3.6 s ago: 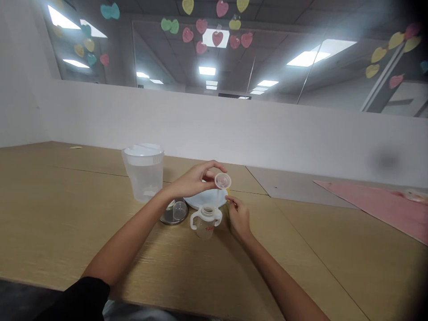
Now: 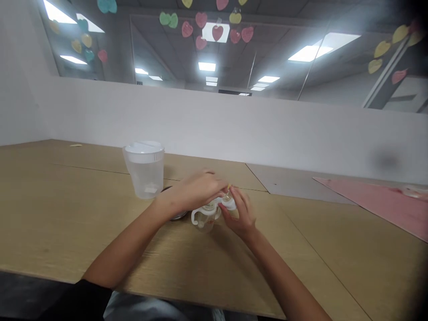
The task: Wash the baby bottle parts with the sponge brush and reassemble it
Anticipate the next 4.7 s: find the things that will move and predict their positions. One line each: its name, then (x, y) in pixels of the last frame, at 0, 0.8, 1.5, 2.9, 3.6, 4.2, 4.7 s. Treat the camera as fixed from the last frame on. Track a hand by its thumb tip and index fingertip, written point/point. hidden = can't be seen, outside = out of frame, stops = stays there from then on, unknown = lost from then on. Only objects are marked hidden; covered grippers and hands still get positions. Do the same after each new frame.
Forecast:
white bottle collar with nipple: (226, 200) (219, 195) (208, 205) (206, 205) (209, 209) (211, 208) (207, 206)
left hand: (225, 193)/(221, 195) (205, 214)/(204, 192) (206, 218)/(204, 198) (203, 220)/(205, 200) (207, 224)/(208, 209) (205, 226)/(208, 214) (202, 223)/(205, 212)
right hand: (221, 204)/(230, 189) (221, 195)/(222, 190) (215, 212)/(213, 204) (210, 212)/(212, 198) (207, 209)/(204, 201) (206, 209)/(213, 197) (206, 211)/(213, 193)

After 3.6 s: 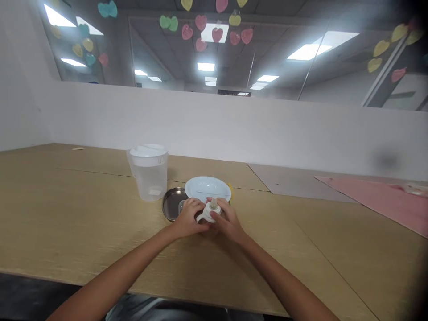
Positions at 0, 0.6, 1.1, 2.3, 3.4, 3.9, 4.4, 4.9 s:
clear bottle cap: (183, 207) (183, 207) (183, 207) (180, 187) (214, 198) stops
left hand: (210, 225)/(211, 210) (209, 226)/(211, 214) (206, 224)/(209, 212) (183, 191)/(176, 180) (209, 216)/(205, 193) (207, 216)/(208, 196) (208, 215)/(209, 197) (210, 218)/(209, 197)
right hand: (211, 210)/(207, 202) (210, 210)/(216, 198) (209, 212)/(216, 194) (210, 209)/(216, 195) (210, 208)/(215, 191) (211, 209)/(215, 192) (210, 208)/(213, 198) (211, 208)/(215, 198)

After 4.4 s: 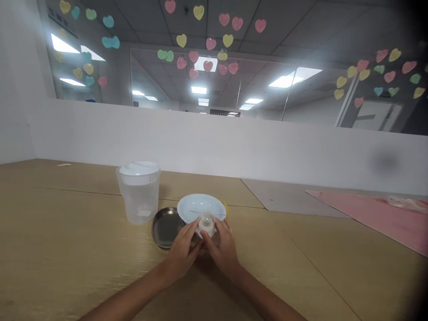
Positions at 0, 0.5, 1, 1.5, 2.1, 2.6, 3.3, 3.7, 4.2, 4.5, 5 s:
white bottle collar with nipple: (206, 226) (206, 227) (207, 228) (207, 229) (208, 226) (207, 225) (208, 225) (210, 224) (214, 215) (222, 204) (218, 189)
clear bottle cap: (207, 219) (206, 219) (208, 220) (208, 220) (223, 209) (215, 216) (195, 210) stops
left hand: (202, 239)/(202, 217) (204, 242)/(203, 218) (208, 245)/(206, 221) (209, 244)/(207, 225) (210, 247)/(206, 220) (209, 247)/(207, 220) (209, 246)/(208, 220) (208, 244)/(202, 214) (209, 244)/(202, 214) (208, 243)/(201, 215) (208, 245)/(204, 220)
right hand: (204, 231)/(207, 218) (204, 230)/(209, 218) (205, 227)/(208, 219) (206, 229)/(208, 213) (221, 214)/(229, 202) (220, 218)/(216, 212) (205, 230)/(206, 218) (224, 210)/(221, 203) (210, 223)/(209, 207) (215, 213)/(218, 197) (214, 194)/(214, 182)

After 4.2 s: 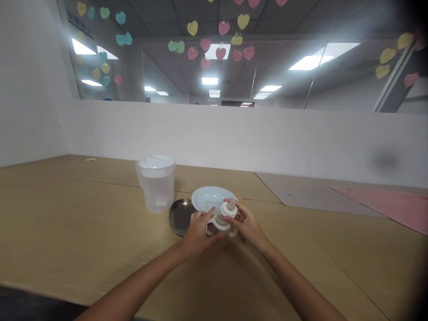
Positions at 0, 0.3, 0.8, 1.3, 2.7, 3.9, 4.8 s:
white bottle collar with nipple: (229, 209) (237, 199) (232, 183) (219, 197) (205, 206) (198, 205) (230, 204)
left hand: (224, 236)/(216, 208) (223, 236)/(215, 208) (223, 237)/(219, 213) (221, 237)/(219, 214) (206, 217)/(200, 198) (200, 209)/(197, 198) (169, 192)/(140, 185)
right hand: (225, 216)/(223, 200) (231, 206)/(233, 191) (228, 188)/(228, 176) (220, 205)/(214, 196) (203, 213)/(202, 200) (224, 212)/(222, 205) (231, 209)/(228, 199)

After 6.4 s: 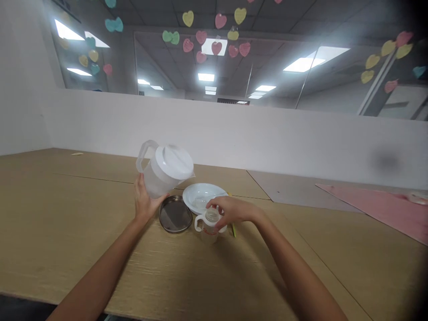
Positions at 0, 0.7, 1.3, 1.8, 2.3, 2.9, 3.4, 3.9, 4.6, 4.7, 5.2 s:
translucent water pitcher: (166, 170) (182, 186) (143, 172) (144, 175) (146, 177) stops
yellow sponge brush with green handle: (233, 226) (233, 226) (233, 226) (233, 226) (233, 226) (234, 216) (236, 214) (245, 209) (256, 202) (258, 196) (236, 189)
left hand: (168, 192)/(142, 172) (171, 201)/(153, 177) (160, 188)/(131, 178) unknown
right hand: (215, 229)/(207, 208) (214, 228)/(207, 211) (215, 227)/(207, 211) (214, 228)/(206, 208) (228, 197)/(228, 191) (234, 198)/(230, 195) (232, 216)/(233, 212) (238, 210)/(237, 209) (244, 206)/(247, 202) (243, 204)/(250, 199) (232, 207)/(229, 199)

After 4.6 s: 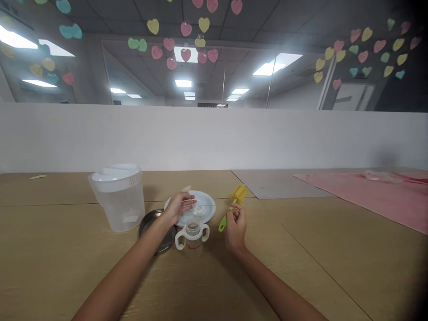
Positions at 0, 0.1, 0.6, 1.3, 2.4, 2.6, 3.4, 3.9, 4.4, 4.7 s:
clear bottle cap: hidden hidden hidden hidden hidden hidden hidden (188, 205) (186, 195) (186, 180)
yellow sponge brush with green handle: (233, 207) (233, 202) (209, 198) (206, 200) (202, 201) (201, 201) (203, 201) (203, 201) (201, 201) (199, 202)
thin bottle straw with white tip: (187, 190) (191, 188) (189, 193) (190, 187) (158, 200) (139, 230) (145, 223) stops
left hand: (191, 195)/(193, 196) (190, 192)/(192, 194) (195, 188)/(193, 188) (195, 186)/(193, 185) (158, 196)/(161, 194) (152, 219)/(153, 215) (189, 212)/(188, 213) (192, 209)/(192, 202) (186, 200)/(187, 192) (183, 181)/(185, 175)
right hand: (229, 208)/(232, 204) (227, 207)/(234, 200) (217, 211)/(213, 203) (216, 213)/(213, 206) (216, 213)/(214, 209) (216, 213)/(214, 209) (216, 214)/(214, 211) (217, 214)/(214, 210) (217, 211)/(215, 208) (215, 212)/(214, 206)

